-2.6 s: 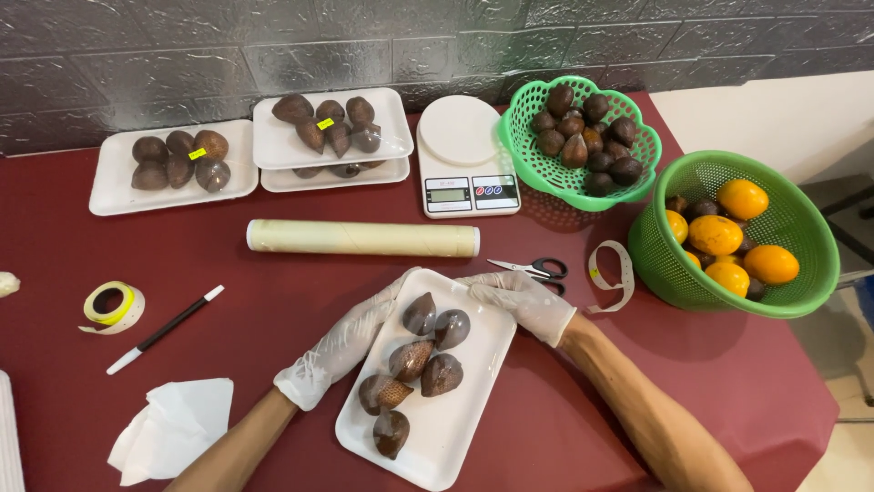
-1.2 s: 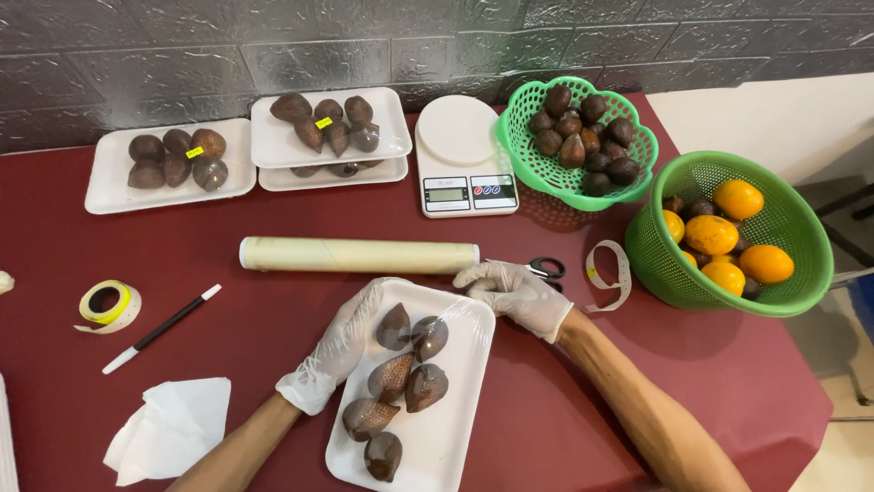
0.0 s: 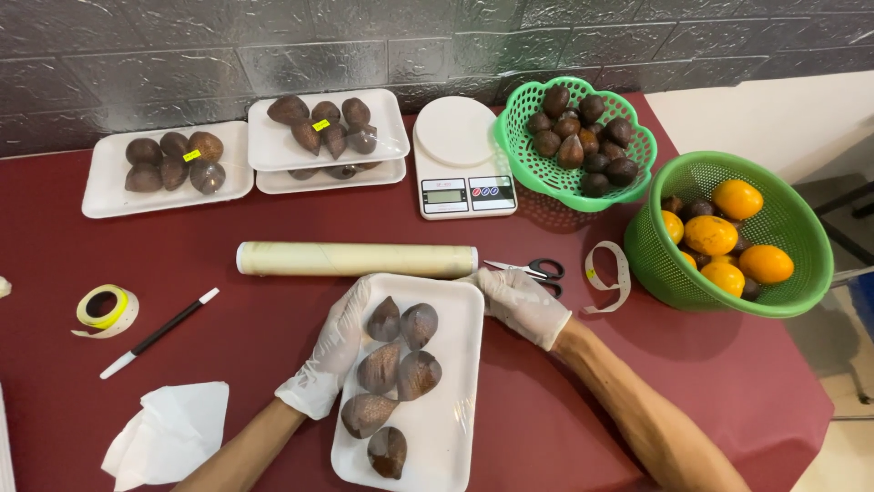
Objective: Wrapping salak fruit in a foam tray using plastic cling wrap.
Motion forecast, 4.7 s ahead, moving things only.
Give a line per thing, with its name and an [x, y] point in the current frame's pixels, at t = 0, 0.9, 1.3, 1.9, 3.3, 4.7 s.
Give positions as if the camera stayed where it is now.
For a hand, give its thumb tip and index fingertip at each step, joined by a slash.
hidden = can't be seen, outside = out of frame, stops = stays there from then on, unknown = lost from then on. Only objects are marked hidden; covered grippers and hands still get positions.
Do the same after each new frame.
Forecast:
white foam tray of salak fruit in cling wrap: [408, 383] [419, 372] [418, 374] [421, 374] [426, 376] [435, 361]
left hand: [370, 289]/[390, 292] [371, 277]/[390, 281] [371, 276]/[390, 269] [371, 278]/[391, 269] [381, 279]/[405, 273] [359, 283]/[387, 291]
right hand: [469, 269]/[457, 290] [464, 275]/[466, 287] [466, 272]/[462, 281] [466, 281]/[460, 305] [453, 261]/[438, 291] [453, 290]/[470, 300]

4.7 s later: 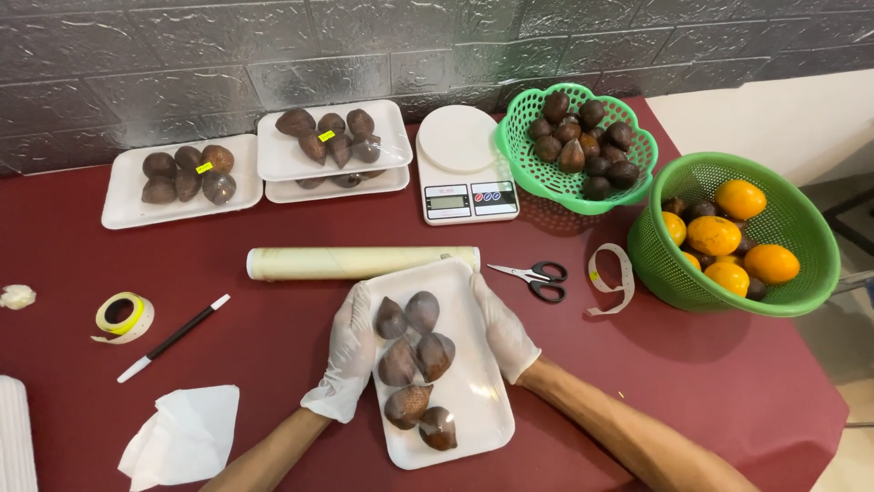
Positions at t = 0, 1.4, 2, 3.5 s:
white foam tray of salak fruit in cling wrap: [437, 364] [452, 364] [452, 393] [432, 309]
left hand: [363, 288]/[390, 296] [393, 281]/[412, 289] [398, 304]/[416, 296] [341, 268]/[365, 266]
right hand: [453, 294]/[471, 303] [463, 288]/[448, 298] [448, 314]/[432, 326] [499, 237]/[474, 248]

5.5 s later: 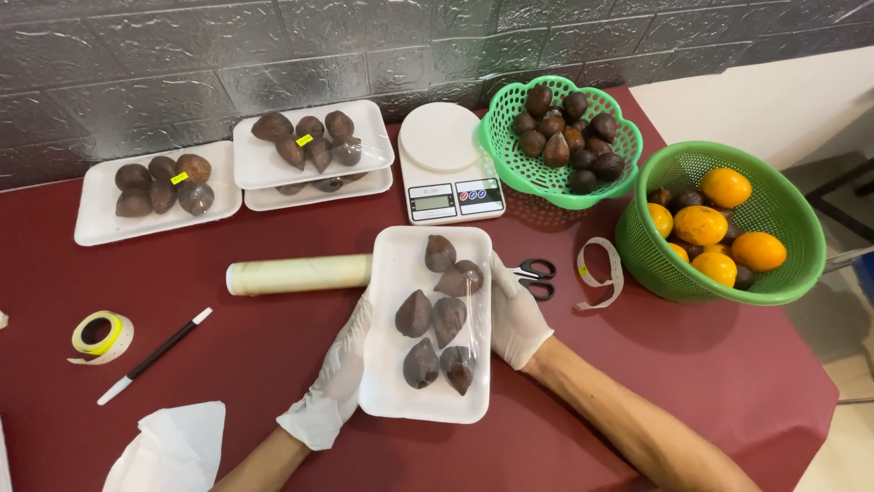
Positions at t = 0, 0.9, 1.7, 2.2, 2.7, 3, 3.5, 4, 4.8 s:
white foam tray of salak fruit in cling wrap: [427, 324] [444, 332] [451, 343] [419, 309] [425, 323] [433, 332] [403, 333] [371, 379] [374, 384]
left hand: [355, 285]/[351, 274] [353, 309]/[355, 299] [355, 300]/[367, 293] [338, 273]/[370, 270] [345, 283]/[381, 272] [361, 295]/[392, 286] [330, 331]/[361, 298] [311, 406]/[360, 394] [316, 444]/[285, 385]
right hand: [488, 252]/[453, 245] [500, 253]/[472, 252] [495, 236]/[464, 232] [472, 266]/[472, 283] [479, 268]/[447, 277] [475, 267]/[445, 289] [479, 255]/[439, 288] [476, 253]/[461, 255] [467, 267]/[458, 252]

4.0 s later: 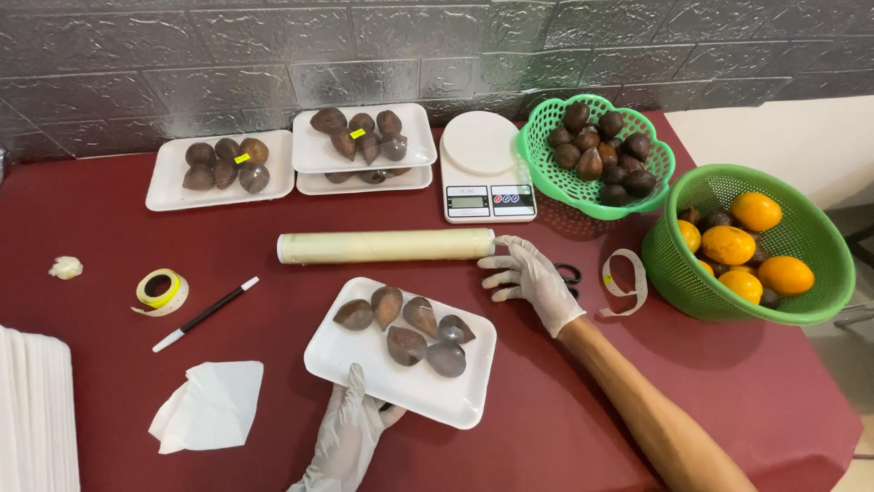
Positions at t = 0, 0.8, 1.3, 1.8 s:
white foam tray of salak fruit in cling wrap: [400, 351] [402, 356] [406, 354] [432, 340]
roll of plastic cling wrap: [386, 246] [386, 240] [358, 236] [360, 235]
left hand: [344, 369]/[387, 367] [345, 405]/[323, 346] [363, 406]/[313, 327] [410, 409]/[347, 327]
right hand: [511, 242]/[494, 245] [501, 256]/[492, 243] [478, 272]/[464, 248] [495, 265]/[484, 259]

